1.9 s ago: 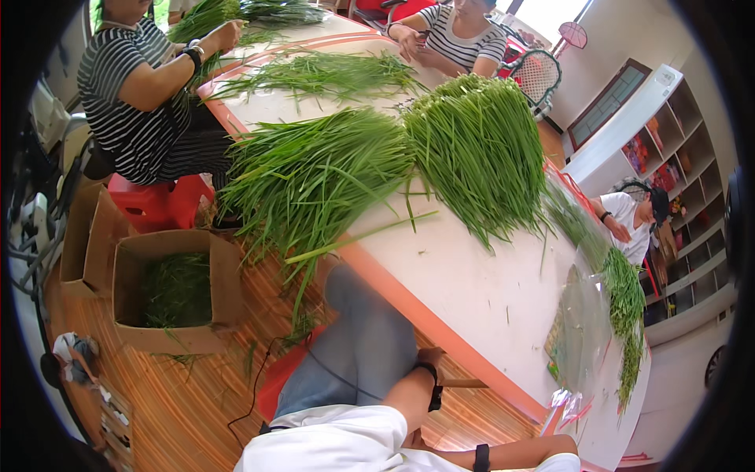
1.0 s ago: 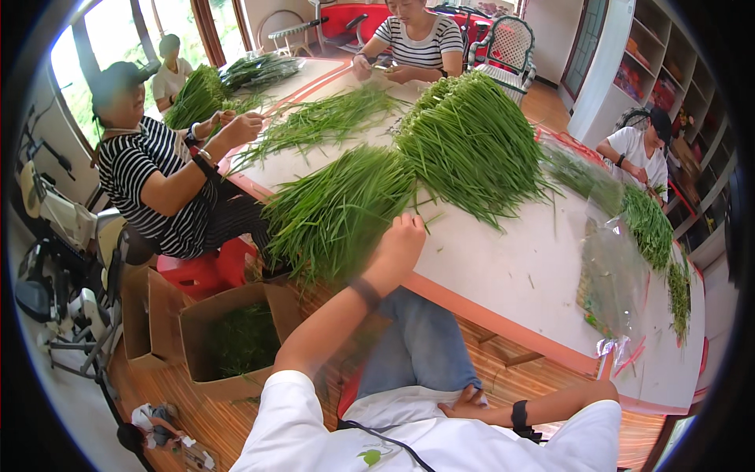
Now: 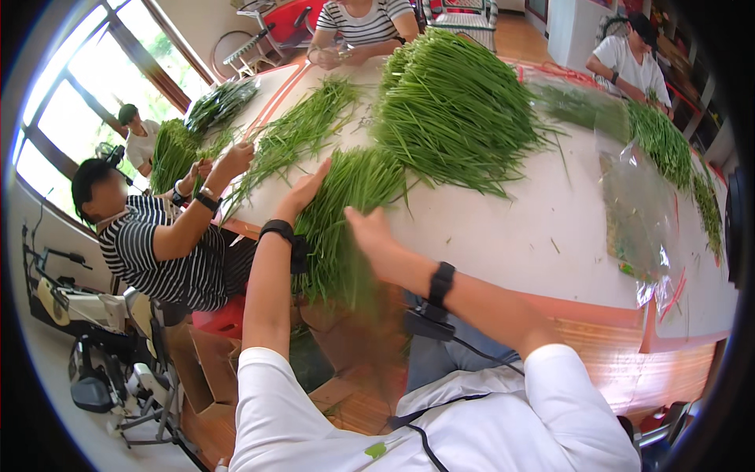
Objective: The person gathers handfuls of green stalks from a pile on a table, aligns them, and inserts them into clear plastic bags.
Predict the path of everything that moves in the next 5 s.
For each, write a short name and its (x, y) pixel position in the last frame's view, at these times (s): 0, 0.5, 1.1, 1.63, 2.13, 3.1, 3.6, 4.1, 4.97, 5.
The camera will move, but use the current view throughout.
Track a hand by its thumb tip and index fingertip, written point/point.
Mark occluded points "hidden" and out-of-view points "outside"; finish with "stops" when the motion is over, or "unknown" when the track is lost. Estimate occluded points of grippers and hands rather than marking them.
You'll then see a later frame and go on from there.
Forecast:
thick bunch of green stalks: (344, 218) (305, 203) (321, 208) (331, 214) (330, 219) (316, 200) (296, 201) (297, 207) stops
loose spread of thin green stalks: (297, 132) (297, 132) (297, 132) (296, 134) (287, 118) stops
clear plastic bag with red strip: hidden hidden hidden hidden hidden hidden hidden (566, 98) (635, 16) (639, 9)
small tied bunch of green stalks: hidden hidden hidden hidden hidden hidden hidden (565, 101) (633, 28) (638, 25)
left hand: (329, 162)/(318, 169) (308, 171)/(291, 184) (348, 209)/(303, 167) (354, 209)/(311, 167) (353, 207)/(313, 166) (331, 200)/(303, 163) (305, 204)/(279, 169) (292, 164)/(268, 147) (325, 317)/(277, 292) (324, 318)/(279, 291)
right hand: (346, 208)/(370, 212) (289, 220)/(330, 193) (334, 249)/(330, 227) (302, 190)/(285, 164) (265, 161)/(259, 145) (343, 230)/(329, 209) (346, 245)/(333, 235) (594, 112)/(592, 97) (650, 36)/(645, 33) (657, 31)/(653, 25)

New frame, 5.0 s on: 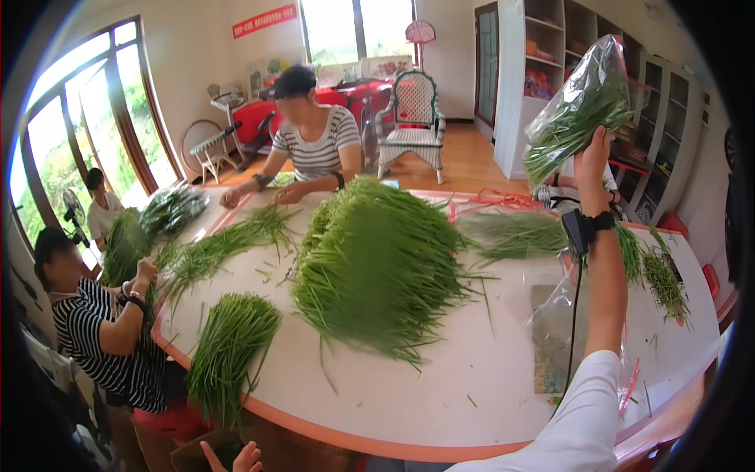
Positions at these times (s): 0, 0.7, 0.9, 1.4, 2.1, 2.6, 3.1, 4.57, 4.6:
clear plastic bag with red strip: (580, 106) (388, 419) (370, 449) (367, 461) outside outside outside outside outside
small tied bunch of green stalks: (578, 127) (381, 442) (366, 454) (367, 466) outside outside outside outside outside
left hand: (236, 471)/(202, 441) (331, 466)/(317, 444) outside/(298, 463) outside/(294, 470) (318, 460)/(344, 460) (350, 460)/(372, 458) (361, 458)/(382, 444) (378, 465)/(384, 463) (378, 467)/(383, 466)
right hand: (600, 128)/(594, 120) (503, 416)/(491, 384) (496, 431)/(482, 412) (467, 436)/(472, 428) outside outside outside outside outside

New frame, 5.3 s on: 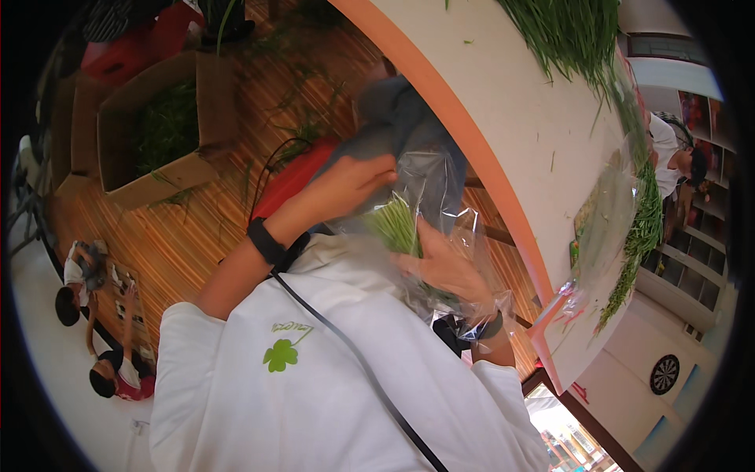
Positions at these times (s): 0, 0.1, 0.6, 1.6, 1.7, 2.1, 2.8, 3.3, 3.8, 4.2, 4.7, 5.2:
large pile of green stalks: (566, 33) (566, 33) (566, 33) (566, 33) (566, 33) outside outside outside outside stops
clear plastic bag with red strip: (419, 230) (425, 231) (382, 183) (222, 117) (221, 101) (206, 106) (178, 131) (187, 128) (192, 131) (196, 133) (196, 123) (179, 106)
small tied bunch of green stalks: (407, 242) (415, 246) (537, 312) (515, 113) (526, 102) (531, 83) (521, 6) outside outside outside (531, 2) (690, 129)
left hand: (395, 179)/(387, 177) (394, 177)/(386, 178) (262, 109)/(266, 123) (112, 182)/(122, 188) (110, 168)/(121, 174) (112, 191)/(119, 180) (162, 227)/(125, 219) (164, 226)/(131, 219) (132, 221)/(138, 218) (136, 218)/(140, 209) (134, 215)/(139, 206) (112, 184)/(122, 174)
right hand: (396, 257)/(399, 220) (409, 253)/(413, 218) (517, 341)/(526, 286) (506, 58)/(509, 58) (519, 44)/(522, 46) (528, 31)/(532, 37) outside outside outside outside outside unknown

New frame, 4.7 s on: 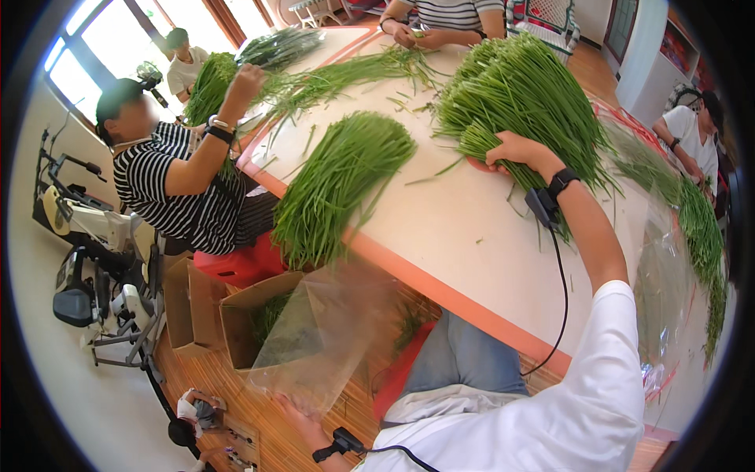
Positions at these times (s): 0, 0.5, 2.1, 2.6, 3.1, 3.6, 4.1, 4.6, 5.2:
clear plastic bag with red strip: (321, 336) (307, 329) (312, 370) (605, 351) (700, 289) (651, 278) (655, 283) (661, 287) hidden
small tied bunch of green stalks: (519, 171) (615, 277) (525, 264) stops
stack of clear plastic bags: (663, 301) (663, 301) (663, 301) (663, 301) (663, 301) (663, 301) (663, 301) (663, 301) (650, 288)
left hand: (280, 398)/(280, 390) (266, 380)/(267, 370) (256, 365)/(234, 325) unknown
right hand: (490, 161)/(490, 158) (641, 160)/(629, 163) outside outside unknown

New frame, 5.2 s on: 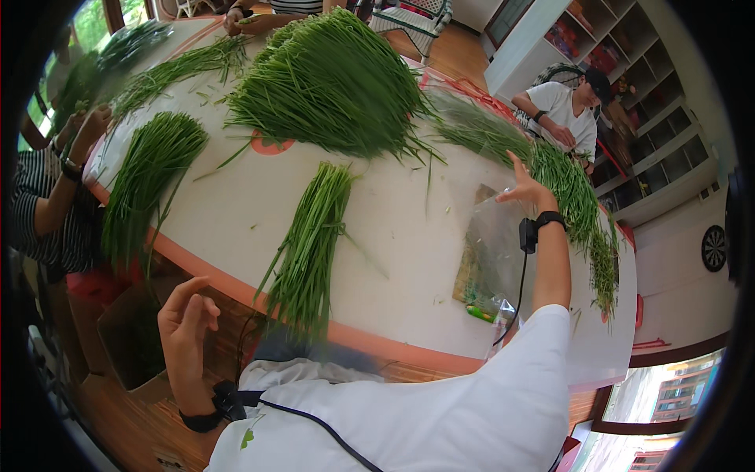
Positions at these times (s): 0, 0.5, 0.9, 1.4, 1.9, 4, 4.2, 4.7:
stack of clear plastic bags: (498, 254) (505, 248) (511, 256) (509, 253) (527, 247) (101, 125) (109, 130) (120, 133)
left hand: (195, 294)/(204, 278) (217, 315)/(211, 293) (238, 320)/(234, 295) (228, 318)/(226, 301) (351, 293)/(350, 272) (80, 146)/(93, 161) (78, 144)/(99, 164) (65, 132)/(83, 120)
right hand: (500, 199)/(509, 150) (514, 215)/(498, 171) (507, 231)/(499, 188) (508, 229)/(509, 205) (543, 198)/(540, 188) (522, 298)/(521, 292) (530, 294)/(528, 286) (482, 270)/(488, 258)

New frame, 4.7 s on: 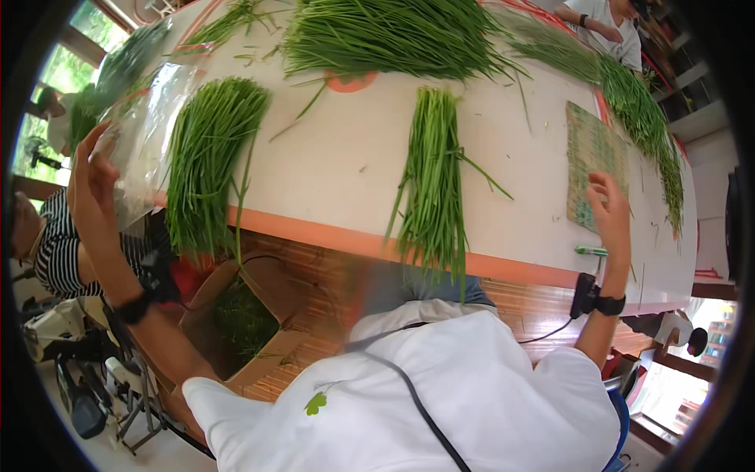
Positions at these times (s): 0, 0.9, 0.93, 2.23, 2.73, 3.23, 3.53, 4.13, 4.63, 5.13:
small tied bunch of green stalks: (434, 177) (434, 184) (433, 183) (428, 197) stops
stack of clear plastic bags: (147, 136) (147, 136) (147, 136) (147, 136) (147, 136) (254, 104) (184, 145) (700, 203) (626, 199) (624, 208)
single green stalk piece: (487, 177) (471, 189) (475, 191) (584, 157) hidden hidden hidden hidden hidden hidden
left hand: (98, 142)/(119, 121) (451, 154)/(413, 114) (447, 154)/(412, 114) (553, 176)/(551, 113) (446, 274)/(456, 260) (163, 176)/(184, 172) (141, 100)/(159, 75) (697, 244)/(706, 220) (631, 214)/(634, 203) (626, 40)/(627, 33)
right hand: (594, 191)/(596, 179) (470, 183)/(473, 182) (473, 175)/(476, 178) (613, 135)/(628, 123) (490, 222)/(512, 195) outside (100, 139)/(113, 118) (700, 258)/(708, 226) (646, 261)/(655, 273) (607, 406)/(611, 409)

